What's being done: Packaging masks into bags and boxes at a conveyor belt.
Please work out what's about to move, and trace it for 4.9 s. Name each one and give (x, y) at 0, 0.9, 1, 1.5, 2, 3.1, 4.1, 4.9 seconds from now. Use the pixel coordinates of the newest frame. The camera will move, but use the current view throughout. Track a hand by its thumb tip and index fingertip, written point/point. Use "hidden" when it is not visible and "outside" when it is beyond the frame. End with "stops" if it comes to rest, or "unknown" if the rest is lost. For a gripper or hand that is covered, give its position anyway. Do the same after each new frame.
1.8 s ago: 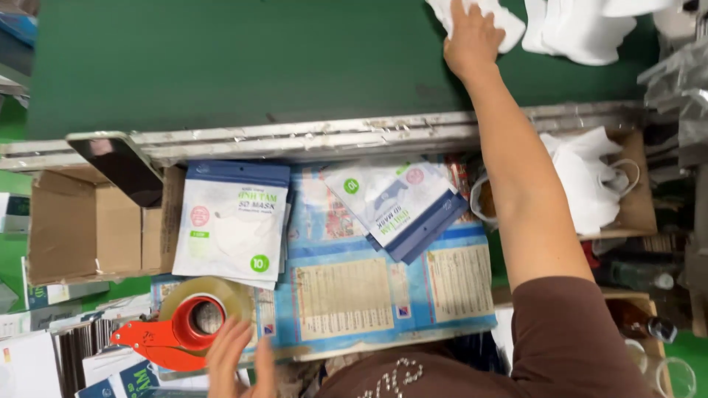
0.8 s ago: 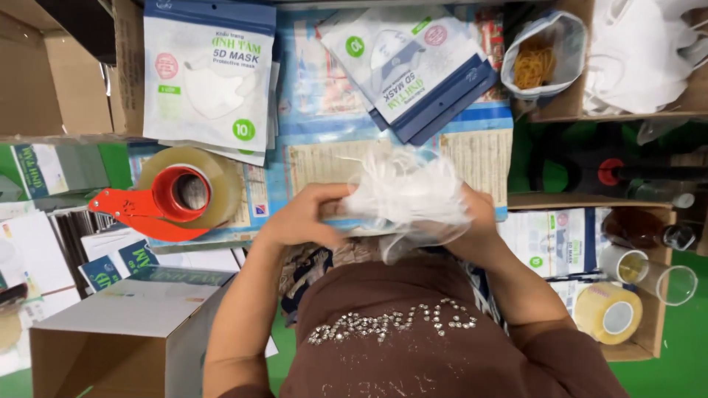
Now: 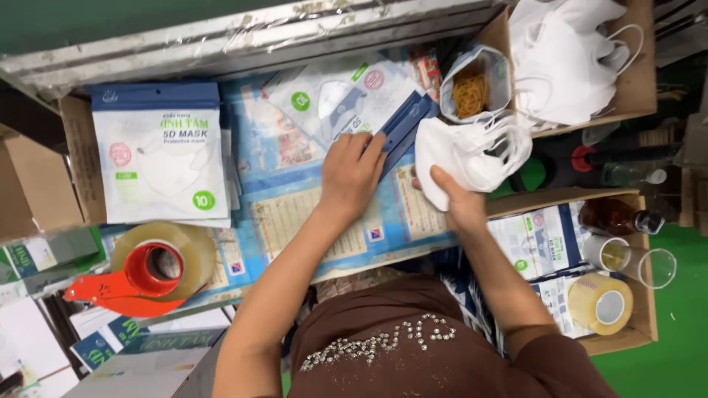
stack of white masks: (467, 157) (416, 174) (400, 178) (393, 224) hidden hidden hidden hidden
white and blue mask bag: (345, 108) (355, 138) (342, 132) (332, 202) (340, 247) (288, 236) (148, 172) hidden
stack of filled mask bags: (161, 155) (161, 155) (161, 155) (161, 155) (161, 155) (161, 155) (173, 164) (278, 226)
left hand: (383, 159)/(382, 141) (361, 163)/(358, 156) (352, 160)/(347, 154) (378, 239)/(365, 226) (365, 248)/(355, 212) (278, 217)/(235, 191) (141, 163)/(120, 157) (279, 244)/(255, 220)
right hand: (422, 182)/(424, 163) (400, 190)/(400, 168) (396, 203)/(392, 179) (383, 234)/(379, 211) (392, 238)/(379, 237) (373, 195)/(372, 204) (173, 178)/(197, 140) (327, 265)/(327, 197)

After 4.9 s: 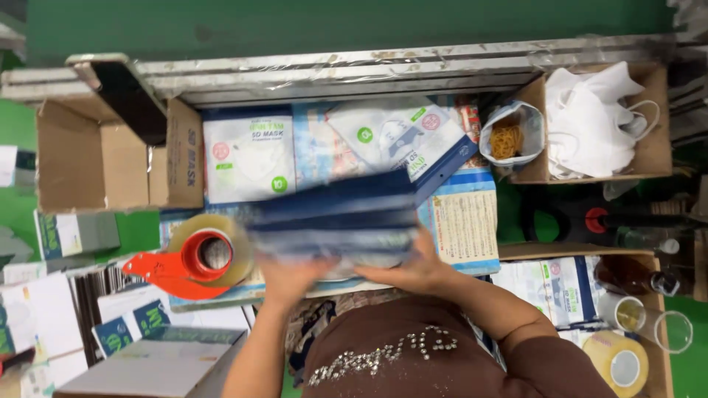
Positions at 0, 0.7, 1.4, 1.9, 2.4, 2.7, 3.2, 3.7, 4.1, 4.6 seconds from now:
stack of filled mask bags: (332, 224) (272, 207) (177, 278) outside outside hidden hidden hidden hidden hidden
left hand: (324, 245)/(305, 221) (239, 233)/(260, 213) (167, 310)/(182, 270) outside (135, 391)/(143, 388) (180, 321)/(192, 322) (228, 310)/(227, 305) (341, 258)/(333, 246) (393, 198)/(355, 154) (364, 181)/(341, 158)
right hand: (367, 270)/(376, 207) (369, 207)/(378, 169) (421, 140)/(429, 122) (451, 143)/(455, 125) (436, 147)/(438, 132) (418, 149)/(428, 127) outside (398, 49)/(411, 4) (409, 34)/outside (409, 36)/outside

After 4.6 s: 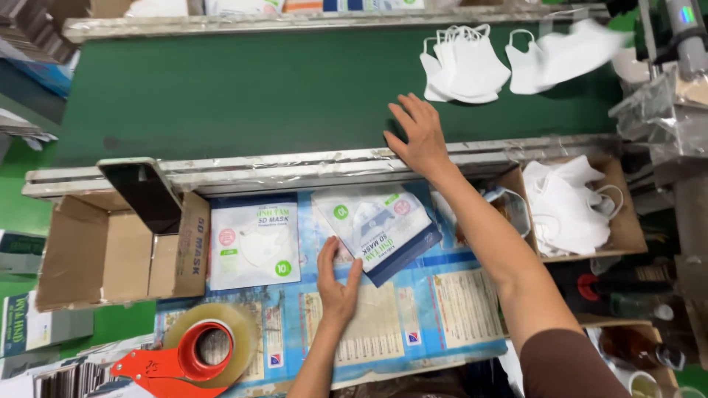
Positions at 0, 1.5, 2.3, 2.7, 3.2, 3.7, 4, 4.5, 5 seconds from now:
stack of white masks: (465, 69) (338, 335) (380, 348) (427, 304) (459, 261) (450, 272) (450, 274) (416, 277) (394, 334)
white and blue mask bag: (378, 230) (378, 230) (378, 230) (378, 230) (343, 229) (341, 230) (336, 225) (349, 244) (366, 276)
left hand: (358, 262)/(335, 241) (361, 337)/(353, 306) (375, 356)/(375, 330) (388, 312)/(389, 295) (363, 246)/(358, 241) (338, 261)/(338, 258) (350, 254)/(345, 255) (368, 276)/(366, 273) (398, 311)/(385, 294)
right hand: (389, 135)/(393, 106) (371, 338)/(370, 291) (388, 340)/(383, 311) (414, 322)/(407, 287) (432, 278)/(425, 276) (428, 286)/(419, 293) (432, 288)/(423, 292) (395, 290)/(394, 283) (391, 308)/(392, 279)

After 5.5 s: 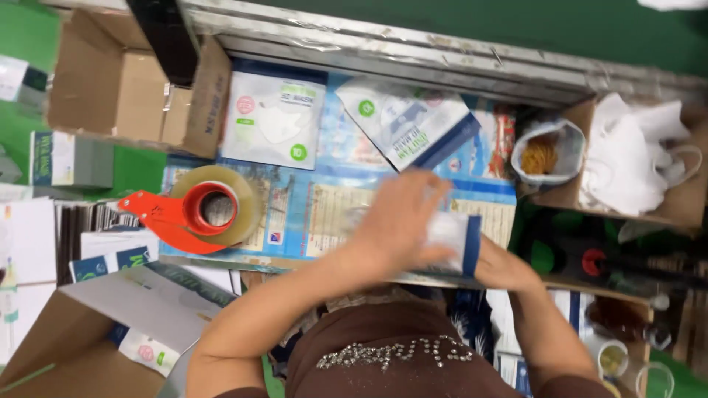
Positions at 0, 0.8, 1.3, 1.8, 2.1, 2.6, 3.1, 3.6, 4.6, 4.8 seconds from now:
white and blue mask bag: (426, 241) (407, 220) (414, 240) (435, 255) (425, 247) (397, 244) (429, 223) (257, 118) (274, 113) (274, 113)
left hand: (449, 253)/(447, 200) (395, 195)/(401, 171) (415, 225)/(418, 219) (430, 260)/(428, 243) (411, 243)/(415, 239) (421, 230)/(414, 227) (403, 206)/(385, 177) (261, 118)/(220, 96) (432, 194)/(422, 138) (429, 190)/(416, 136)
right hand: (441, 258)/(429, 228) (442, 204)/(439, 197) (418, 234)/(410, 222) (438, 246)/(447, 225) (441, 252)/(446, 208) (431, 249)/(433, 243) (478, 224)/(469, 220) (401, 248)/(402, 246) outside outside

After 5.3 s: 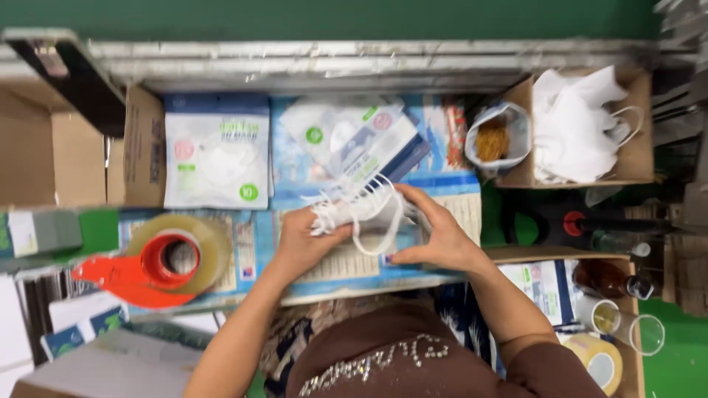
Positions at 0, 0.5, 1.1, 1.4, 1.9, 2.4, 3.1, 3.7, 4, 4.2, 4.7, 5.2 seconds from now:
stack of white masks: (360, 212) (361, 234) (394, 287) (397, 259) (474, 163) (481, 172) (458, 196) hidden hidden hidden hidden hidden
white and blue mask bag: (356, 138) (356, 138) (356, 138) (356, 138) (354, 126) (355, 128) (374, 170) (405, 240) (415, 279) (407, 279) (403, 266) (390, 275)
left hand: (353, 224)/(349, 205) (317, 252)/(343, 220) (381, 283)/(396, 262) (378, 257)/(388, 239) (385, 181)/(386, 174) (387, 169)/(386, 168) (406, 209)/(402, 201) (447, 278)/(436, 240) (419, 277)/(413, 249) (413, 262)/(424, 228) (402, 246)/(403, 242) (395, 253)/(394, 246)
right hand: (386, 254)/(382, 195) (385, 255)/(384, 221) (387, 263)/(379, 234) (398, 256)/(391, 234) (429, 186)/(429, 172) (424, 190)/(423, 177) (413, 208)/(409, 193) (422, 250)/(423, 242) (430, 271)/(423, 263) (420, 267)/(407, 253) (395, 237)/(391, 202) (410, 256)/(411, 250)

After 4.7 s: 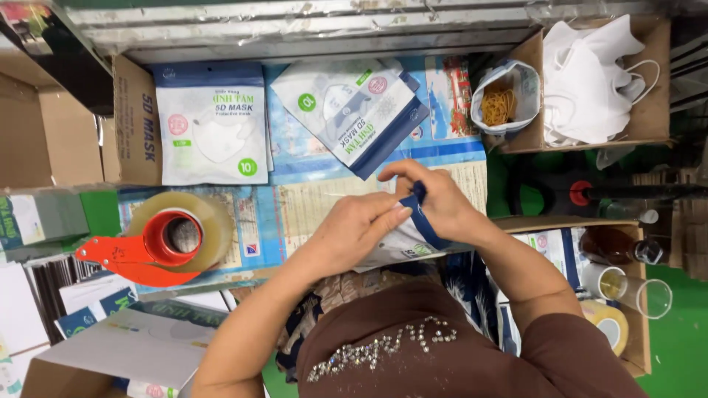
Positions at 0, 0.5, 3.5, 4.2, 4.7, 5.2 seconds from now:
white and blue mask bag: (404, 234) (391, 244) (219, 116) stops
stack of white masks: hidden hidden outside outside outside (398, 49)
right hand: (394, 206)/(390, 170) (411, 226)/(411, 219) outside outside outside (423, 79)/(422, 53)

